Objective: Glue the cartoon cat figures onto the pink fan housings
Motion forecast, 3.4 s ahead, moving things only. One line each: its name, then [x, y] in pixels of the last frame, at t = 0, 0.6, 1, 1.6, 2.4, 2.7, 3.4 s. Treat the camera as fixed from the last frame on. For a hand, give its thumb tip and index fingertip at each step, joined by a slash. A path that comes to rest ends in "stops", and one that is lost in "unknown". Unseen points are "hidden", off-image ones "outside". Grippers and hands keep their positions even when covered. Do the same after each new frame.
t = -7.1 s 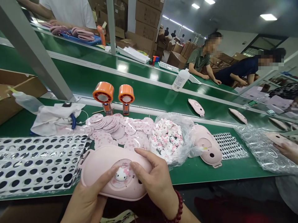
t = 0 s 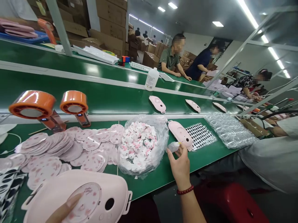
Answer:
pink oval fan housing: hidden hidden [34, 221] outside outside outside [117, 100]
white cartoon cat figure: hidden hidden [96, 186] outside [61, 218] [63, 212] hidden
pink patterned disc: hidden hidden [83, 204] [63, 219] [60, 221] [63, 215] hidden
right hand: [170, 148]/[177, 144] [137, 149]/[138, 152] [103, 191]/[95, 182] outside [70, 206]/[79, 181] [72, 206]/[82, 177] [117, 108]/[127, 103]

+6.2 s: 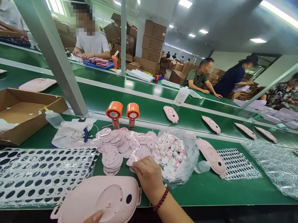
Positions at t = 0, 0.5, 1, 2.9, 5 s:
pink oval fan housing: hidden [107, 190] [114, 186] [129, 174] hidden
small glue bottle with yellow nozzle: [203, 167] [203, 167] [203, 167] [215, 168] [208, 160]
pink patterned disc: [139, 157] [122, 184] [121, 185] [132, 178] hidden
right hand: [137, 160]/[133, 167] [110, 193]/[115, 174] [129, 190]/[126, 186] [206, 165]/[208, 161] [201, 158]/[209, 155]

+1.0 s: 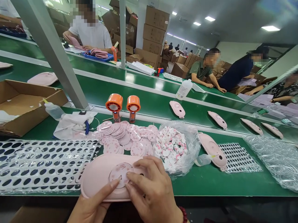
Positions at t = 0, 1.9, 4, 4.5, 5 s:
pink oval fan housing: [114, 177] [133, 164] hidden hidden hidden
small glue bottle with yellow nozzle: [203, 160] [215, 161] [208, 153] [203, 156] [203, 156]
pink patterned disc: [121, 175] [132, 169] hidden hidden hidden
left hand: [123, 186]/[109, 159] [132, 165]/[115, 147] unknown
right hand: [128, 181]/[126, 176] [206, 158]/[208, 154] [201, 151]/[209, 149] [164, 151]/[165, 150] [152, 166]/[150, 158]

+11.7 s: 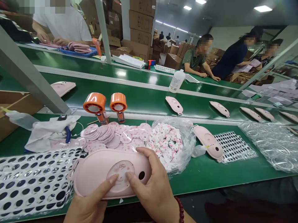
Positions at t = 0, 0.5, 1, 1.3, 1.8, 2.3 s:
pink oval fan housing: [112, 174] [122, 168] [112, 173] [107, 176] [84, 195] [86, 192]
small glue bottle with yellow nozzle: [199, 151] [199, 151] [202, 149] [193, 177] [140, 204] [140, 202]
pink patterned disc: [121, 175] [128, 170] [120, 175] [115, 177] [103, 197] [104, 195]
left hand: [122, 184]/[104, 154] [129, 168]/[110, 147] unknown
right hand: [132, 172]/[137, 152] [149, 166]/[154, 152] [198, 150]/[202, 149] [193, 181]/[190, 165] [138, 205]/[129, 198] [138, 200]/[131, 194]

